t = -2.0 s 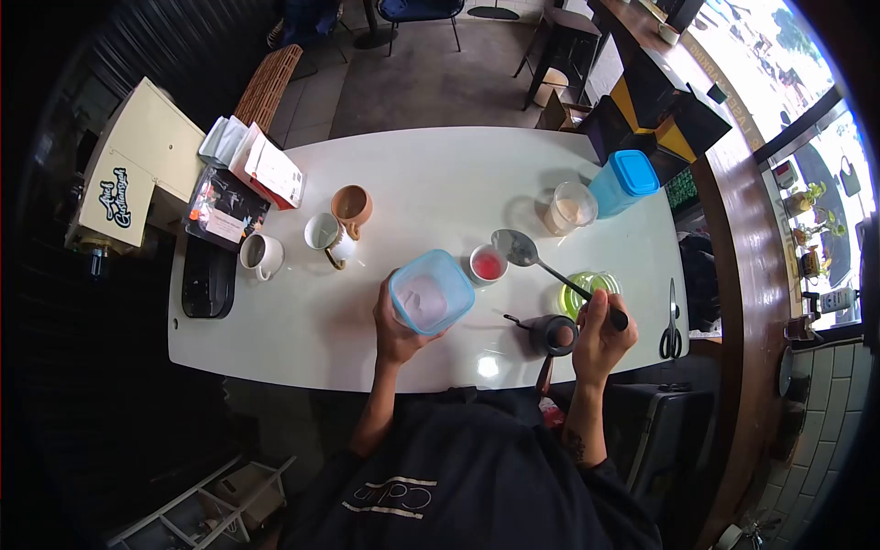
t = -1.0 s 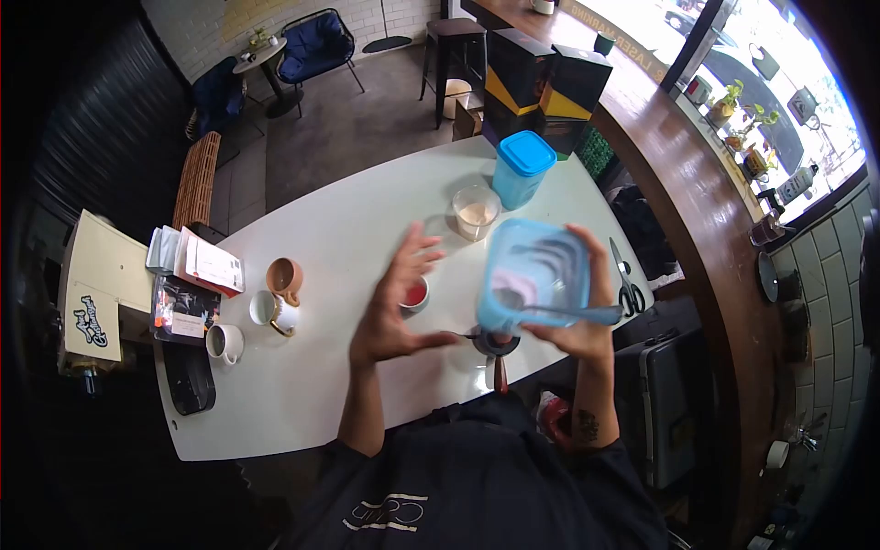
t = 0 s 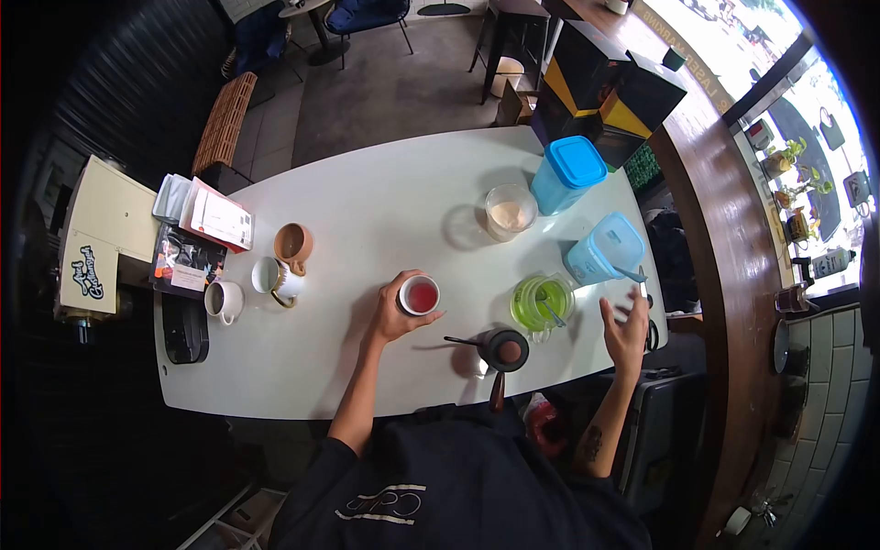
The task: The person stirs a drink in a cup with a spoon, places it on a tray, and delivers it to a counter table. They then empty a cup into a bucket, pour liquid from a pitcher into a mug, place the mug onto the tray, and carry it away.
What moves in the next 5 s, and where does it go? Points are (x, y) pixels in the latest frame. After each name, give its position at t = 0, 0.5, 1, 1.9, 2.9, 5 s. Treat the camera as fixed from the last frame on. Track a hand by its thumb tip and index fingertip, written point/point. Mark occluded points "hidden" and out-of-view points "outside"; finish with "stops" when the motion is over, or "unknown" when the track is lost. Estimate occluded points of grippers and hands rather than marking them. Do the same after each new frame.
small white cup of red drink: (419, 296) (407, 326) (399, 349) stops
small metal spoon: (553, 312) (558, 310) (558, 320) (405, 354) (401, 349) (395, 355)
left hand: (441, 311)/(425, 276) (422, 356)/(411, 307) (410, 371)/(403, 331) stops
right hand: (602, 300)/(632, 285) (559, 317)/(561, 335) (572, 336)/(565, 351) (412, 365)/(411, 357) (404, 358)/(401, 346) (396, 362)/(393, 354)

